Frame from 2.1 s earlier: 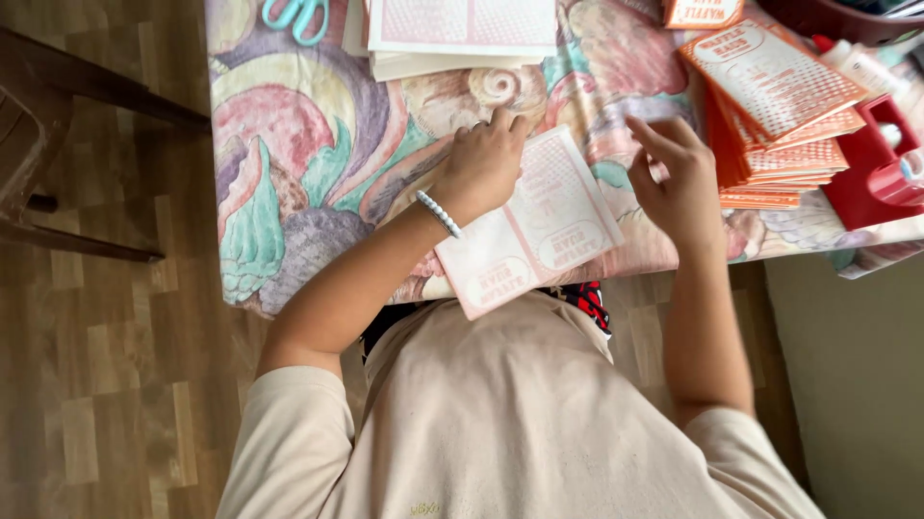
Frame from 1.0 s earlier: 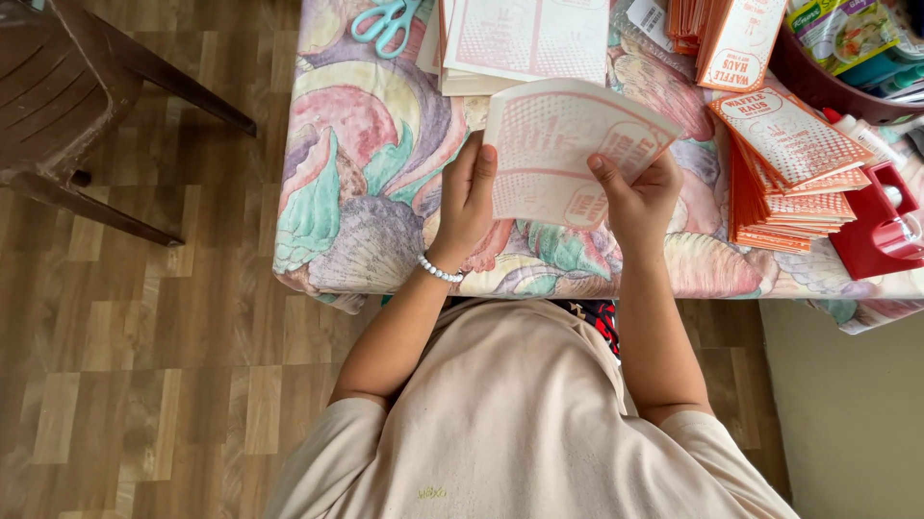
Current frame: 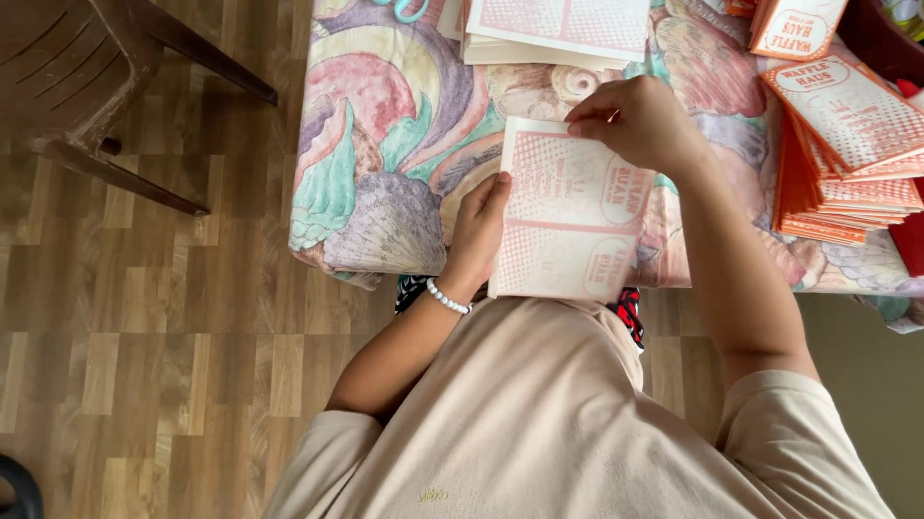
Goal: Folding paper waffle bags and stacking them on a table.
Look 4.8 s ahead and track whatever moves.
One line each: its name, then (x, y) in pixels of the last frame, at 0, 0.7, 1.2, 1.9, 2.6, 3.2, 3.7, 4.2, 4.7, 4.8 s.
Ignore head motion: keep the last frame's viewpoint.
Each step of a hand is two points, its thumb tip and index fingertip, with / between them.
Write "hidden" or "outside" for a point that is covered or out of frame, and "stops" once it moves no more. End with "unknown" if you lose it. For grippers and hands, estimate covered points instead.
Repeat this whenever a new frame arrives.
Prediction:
left hand: (505, 174)/(500, 208) (495, 135)/(495, 125) (493, 123)/(504, 130) (493, 139)/(513, 127) (490, 126)/(485, 148) (497, 135)/(500, 131) (503, 155)/(527, 121) (517, 147)/(532, 122) (511, 152)/(529, 125) (508, 148)/(522, 133)
right hand: (575, 127)/(572, 123) (549, 122)/(545, 119) (552, 119)/(551, 122) (583, 129)/(569, 125) (577, 132)/(541, 127) (573, 135)/(533, 125) (576, 135)/(557, 125) (580, 133)/(551, 126) (658, 123)/(621, 125) (652, 123)/(638, 119)

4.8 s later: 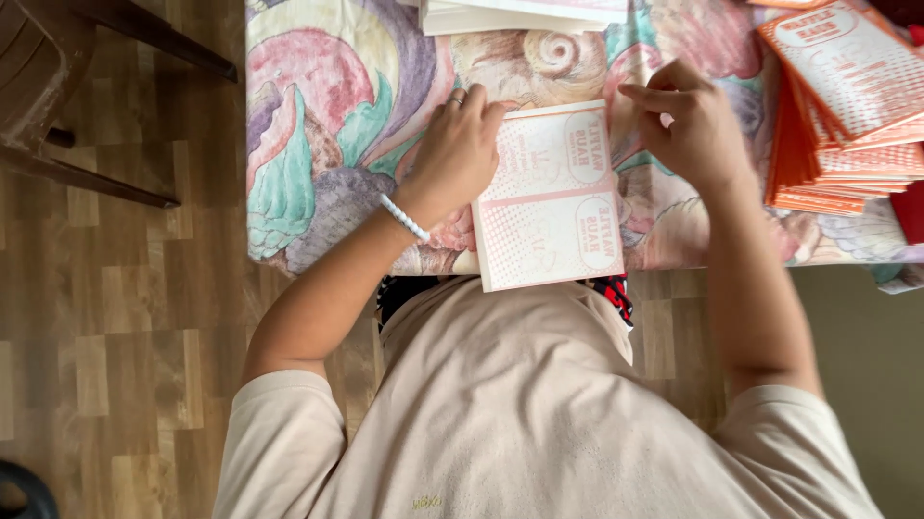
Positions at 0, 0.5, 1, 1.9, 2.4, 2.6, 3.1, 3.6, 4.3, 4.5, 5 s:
orange and white paper waffle bag: (546, 195) (543, 205) (582, 166) (582, 233) (552, 269) (545, 223) (557, 218) (536, 222) (536, 250) (578, 272) (538, 182)
left hand: (480, 138)/(494, 119) (483, 140)/(496, 130) (480, 169)/(492, 151) (488, 193)/(493, 183) (534, 176)/(559, 162) (457, 165)/(464, 128) (497, 197)/(476, 183) (517, 215)/(501, 194) (517, 234)/(498, 210) (521, 225)/(525, 207) (474, 208)/(462, 200)
right hand: (638, 101)/(623, 97) (590, 161)/(609, 128) (673, 124)/(675, 131) (675, 213)/(667, 195) (546, 231)/(545, 115) (568, 192)/(592, 107) (591, 185)/(619, 113) (577, 203)/(594, 186) (571, 229)/(592, 199) (586, 207)/(589, 162) (503, 222)/(502, 214)

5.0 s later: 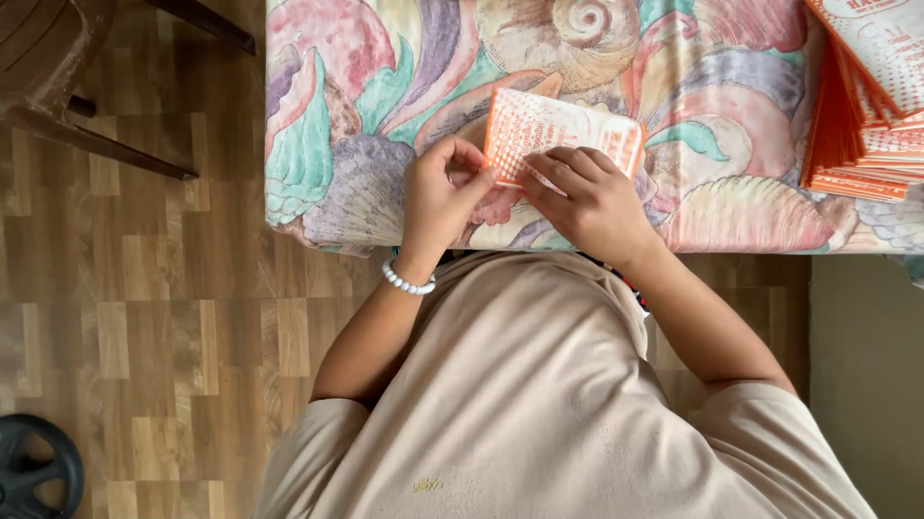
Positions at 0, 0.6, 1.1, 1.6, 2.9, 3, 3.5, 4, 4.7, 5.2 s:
orange and white paper waffle bag: (562, 144) (568, 130) (569, 200) (556, 181) (548, 180) stops
left hand: (493, 172)/(482, 162) (497, 161)/(503, 156) (499, 97)/(514, 85) (504, 84)/(517, 80) (493, 80)/(501, 78) (491, 80)/(502, 77) (485, 88)/(491, 74) (464, 83)/(492, 78) (484, 92)/(481, 97) (477, 88)/(477, 87)
right hand: (524, 185)/(522, 177) (547, 163)/(541, 157) (607, 105)/(601, 88) (573, 86)/(563, 82) (563, 84)/(562, 86) (558, 86)/(556, 72) (531, 101)/(536, 70) (540, 85)/(546, 91) (547, 93)/(522, 86) (535, 95)/(511, 86)

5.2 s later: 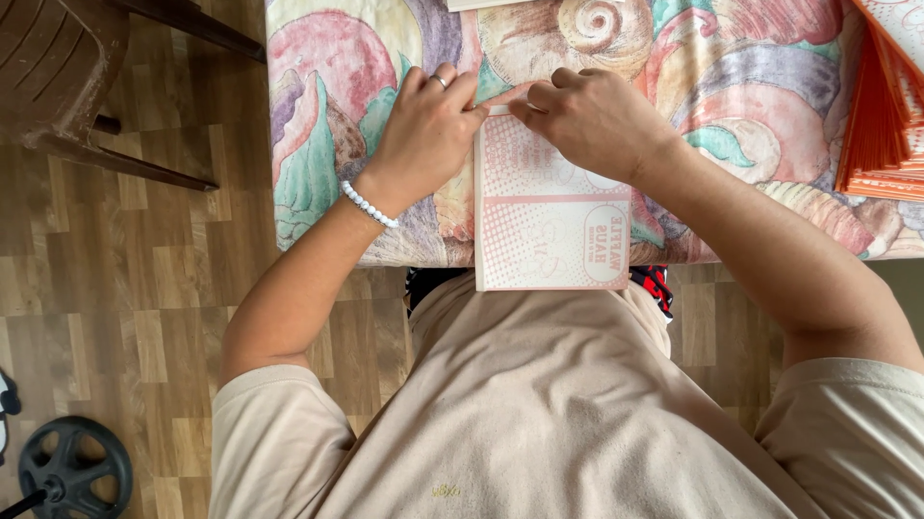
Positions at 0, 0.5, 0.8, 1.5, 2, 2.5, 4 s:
orange and white paper waffle bag: (553, 198) (551, 205) (574, 215) (575, 228) (570, 222) (540, 194) (532, 181)
left hand: (481, 112)/(482, 109) (487, 126)/(494, 88) (510, 139)/(524, 123) (547, 155)/(546, 143) (547, 141)/(551, 133) (490, 143)/(509, 115) (515, 127)/(525, 111)
right hand: (543, 114)/(518, 105) (570, 107)/(544, 105) (557, 129)/(551, 90) (512, 168)/(519, 115) (557, 134)/(541, 87) (619, 107)/(620, 59) (583, 118)/(585, 84)

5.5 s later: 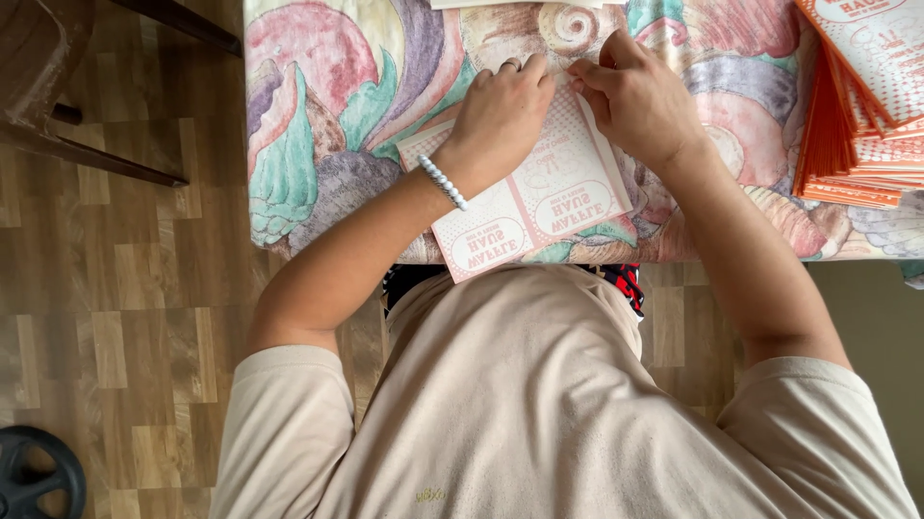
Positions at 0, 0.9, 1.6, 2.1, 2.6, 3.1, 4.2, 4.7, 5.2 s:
orange and white paper waffle bag: (517, 176) (571, 200) stops
left hand: (537, 94)/(534, 107) (513, 92)/(521, 88) (516, 94)/(534, 87) (519, 98)/(506, 122) (529, 106)/(518, 119) (500, 106)/(511, 103) (533, 137)/(564, 100) (533, 130)/(570, 102) (540, 140)/(554, 106)
right hand: (581, 79)/(574, 68) (584, 107)/(585, 109) (591, 107)/(570, 96) (576, 112)/(581, 118) (584, 117)/(554, 107) (585, 117)/(554, 104) (617, 122)/(590, 113) (675, 145)/(638, 121) (686, 151)/(706, 114)

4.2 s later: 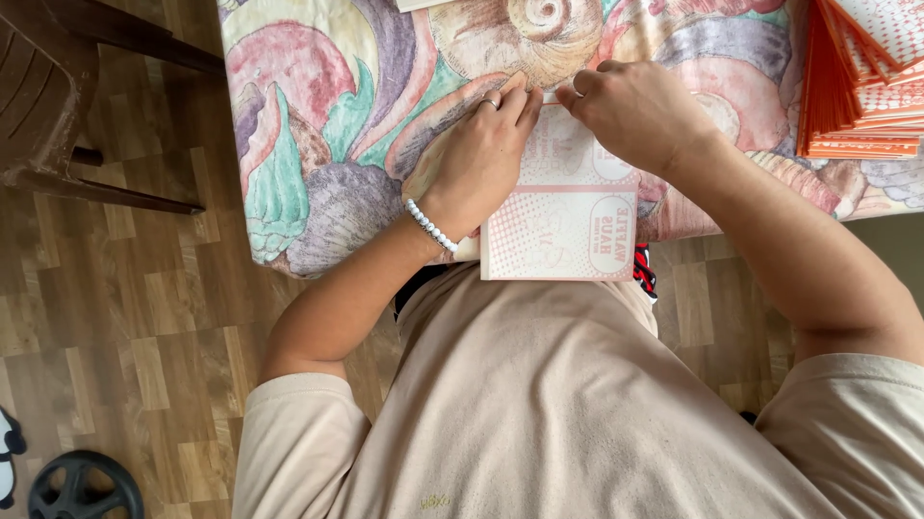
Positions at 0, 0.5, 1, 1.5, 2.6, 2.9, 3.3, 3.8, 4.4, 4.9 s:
orange and white paper waffle bag: (559, 189) (560, 186) (559, 192) (593, 162) (548, 251) (543, 225) (562, 224) (552, 242) (497, 211) (479, 224)
left hand: (509, 129)/(535, 88) (508, 122)/(541, 89) (519, 131)/(528, 95) (461, 133)/(444, 76) (492, 170)/(503, 190) (468, 146)/(460, 54) (488, 240)/(465, 199) (496, 223)/(493, 205) (463, 153)/(469, 85) (479, 148)/(422, 48)
right hand: (594, 103)/(566, 98) (658, 119)/(618, 99) (663, 125)/(681, 85) (626, 155)/(651, 145) (750, 287)/(672, 74) (523, 214)/(545, 60) (560, 203)/(619, 59) (596, 180)/(630, 163) (551, 251)/(556, 201) (521, 274)/(585, 255)

